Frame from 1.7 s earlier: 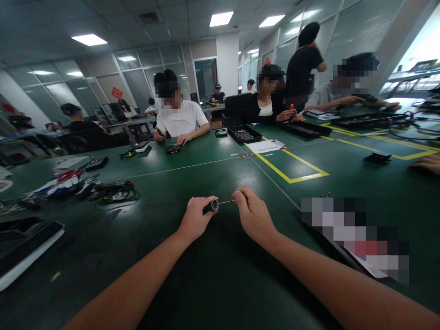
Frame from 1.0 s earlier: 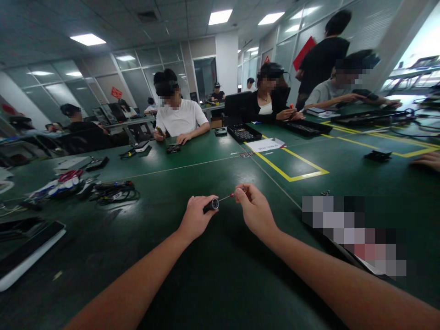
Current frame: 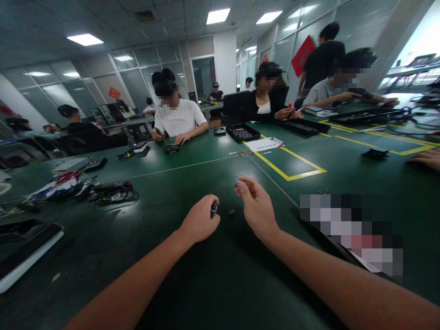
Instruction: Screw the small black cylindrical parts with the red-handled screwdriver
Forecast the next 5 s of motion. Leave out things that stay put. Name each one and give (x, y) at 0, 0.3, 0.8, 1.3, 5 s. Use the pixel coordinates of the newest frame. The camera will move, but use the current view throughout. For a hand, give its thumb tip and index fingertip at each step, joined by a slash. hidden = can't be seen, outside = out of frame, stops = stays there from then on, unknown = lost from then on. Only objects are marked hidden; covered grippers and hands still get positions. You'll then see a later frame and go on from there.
black cylindrical part with silver rim: (214, 208) (225, 214) (222, 210) (170, 204) hidden
left hand: (214, 213)/(219, 207) (232, 219)/(232, 209) (227, 213)/(228, 212) (179, 191)/(182, 192) unknown

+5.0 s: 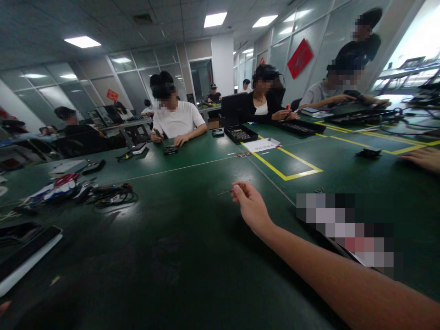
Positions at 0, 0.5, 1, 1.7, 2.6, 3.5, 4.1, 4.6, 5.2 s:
red-handled screwdriver: (232, 190) (232, 190) (231, 188) (231, 195) (227, 196) (227, 200) stops
black cylindrical part with silver rim: hidden hidden (89, 244) (209, 207) (208, 204) (208, 205) (207, 204) (207, 204) (209, 207)
right hand: (234, 185)/(231, 186) (234, 185)/(231, 186) (232, 187)/(229, 186) (234, 189)/(232, 188) (231, 193)/(228, 192) (232, 190)/(227, 197) (233, 190)/(226, 198) (231, 197)/(225, 195) (233, 192)/(229, 196)

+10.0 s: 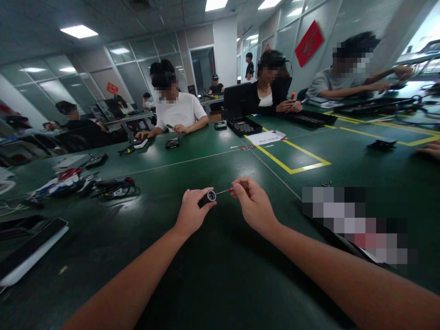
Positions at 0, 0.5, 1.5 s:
right hand: (234, 184)/(231, 187) (234, 182)/(231, 190) (246, 177)/(242, 184)

